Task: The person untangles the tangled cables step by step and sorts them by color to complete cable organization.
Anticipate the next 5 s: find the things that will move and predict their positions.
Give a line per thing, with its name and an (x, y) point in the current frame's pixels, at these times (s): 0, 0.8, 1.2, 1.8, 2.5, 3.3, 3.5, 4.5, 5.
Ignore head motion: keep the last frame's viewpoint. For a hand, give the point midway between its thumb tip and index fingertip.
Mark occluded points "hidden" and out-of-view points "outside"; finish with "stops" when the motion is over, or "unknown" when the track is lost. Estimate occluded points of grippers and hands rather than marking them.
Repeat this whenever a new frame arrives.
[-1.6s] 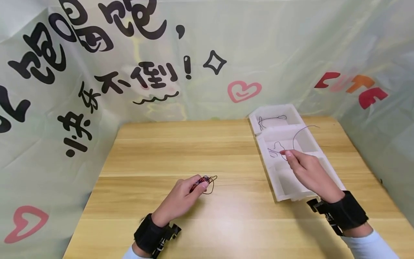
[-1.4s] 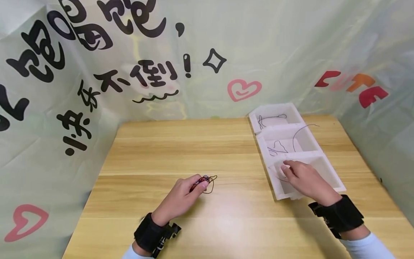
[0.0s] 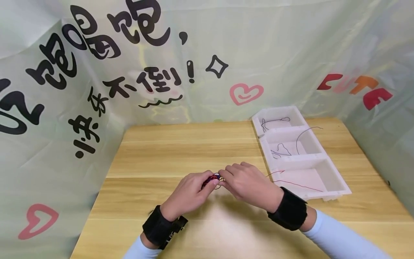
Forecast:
tangled cable bundle: (213, 179) (210, 171) (213, 174) (209, 172) (213, 173) (218, 171) (219, 170) (223, 169) (225, 168)
black cable: hidden (224, 169) (222, 175) (232, 175) (230, 170) (231, 165) (233, 161) (230, 163) (235, 185)
left hand: (220, 185) (215, 176) (215, 179) (201, 179) (215, 175) (220, 175) (221, 175) (227, 175) (229, 173)
right hand: (225, 180) (236, 171) (230, 178) (246, 183) (236, 177) (229, 167) (232, 163) (231, 170) (235, 169)

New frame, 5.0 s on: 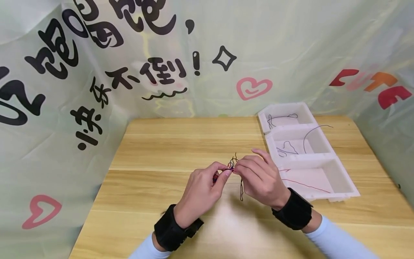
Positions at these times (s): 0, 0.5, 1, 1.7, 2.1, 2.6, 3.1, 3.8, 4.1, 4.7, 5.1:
tangled cable bundle: (231, 167) (232, 164) (213, 154) (221, 154) (224, 162) (202, 159) (201, 162) (210, 161) (215, 164) (214, 163) (200, 163)
black cable: (241, 186) (243, 188) (234, 167) (233, 164) (250, 167) (320, 104) (288, 105) (279, 120) stops
left hand: (234, 172) (236, 170) (218, 156) (225, 159) (224, 165) (205, 164) (203, 167) (213, 165) (218, 168) (217, 169) (205, 170)
right hand: (242, 168) (246, 168) (250, 169) (233, 164) (277, 143) (323, 92) (280, 99) (263, 107) (227, 140) (226, 164) (250, 152)

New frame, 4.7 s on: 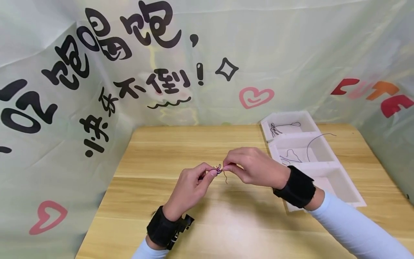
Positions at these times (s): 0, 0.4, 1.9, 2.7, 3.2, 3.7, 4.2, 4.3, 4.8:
tangled cable bundle: (217, 170) (203, 169) (238, 166) (239, 169) (239, 171) (228, 169) (227, 177) stops
black cable: hidden (232, 160) (264, 136) (260, 141) (263, 144) (256, 138) (257, 146) (255, 148) (250, 151)
left hand: (220, 175) (208, 176) unknown
right hand: (229, 170) (252, 158) (278, 129) (272, 134) (279, 134) (248, 168) (240, 178) (240, 178) (239, 182)

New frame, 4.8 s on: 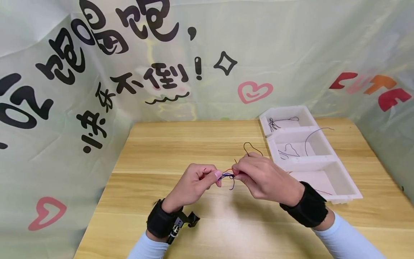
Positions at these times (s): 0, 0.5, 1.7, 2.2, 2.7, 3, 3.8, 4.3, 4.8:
black cable: (249, 146) (239, 157) (243, 160) (237, 164) (233, 167) (238, 162) (236, 167) (236, 164) (234, 168)
left hand: (224, 181) (225, 170) (233, 181) (231, 177) (234, 176) (233, 175) (231, 175) stops

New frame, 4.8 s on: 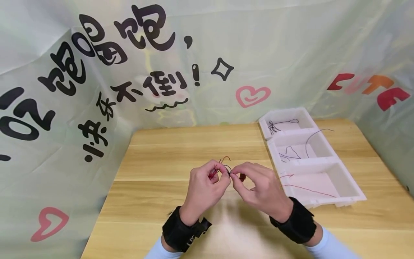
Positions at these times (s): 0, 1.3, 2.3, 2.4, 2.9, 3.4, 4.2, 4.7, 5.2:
tangled cable bundle: (225, 171) (225, 167) (234, 165) (232, 168) (221, 165) (223, 164) (220, 164) (220, 170) (170, 168)
black cable: (233, 172) (230, 160) (246, 152) (243, 153) (260, 160) (281, 145) (247, 162) (247, 156) (304, 139)
left hand: (230, 176) (231, 170) (232, 167) (233, 168) (220, 164) (217, 166) (227, 165) (213, 173) (162, 172)
right hand: (236, 176) (236, 168) (251, 155) (247, 156) (240, 167) (243, 164) (238, 167) (240, 174) (319, 141)

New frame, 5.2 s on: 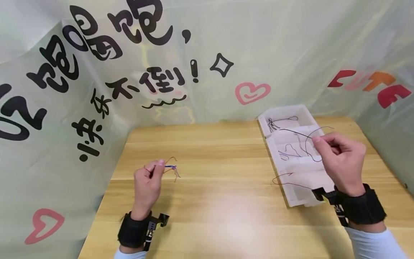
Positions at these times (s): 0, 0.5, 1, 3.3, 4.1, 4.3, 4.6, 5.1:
tangled cable bundle: (169, 168) (187, 166) (203, 165) (232, 173) (224, 166) (224, 169) hidden hidden
black cable: (307, 138) (291, 109) (284, 110) (271, 120) stops
blue cable: hidden hidden hidden (252, 152) (236, 164) (235, 164) (246, 158) (308, 131)
red cable: hidden hidden hidden (209, 178) (202, 177) (207, 174) (202, 158) (166, 151)
left hand: (160, 172) (183, 171) (203, 161) (222, 186) (224, 172) (218, 170) (193, 160) (162, 163)
right hand: (321, 140) (302, 97) (295, 107) (257, 120) (233, 171) (234, 170) (247, 162) (312, 135)

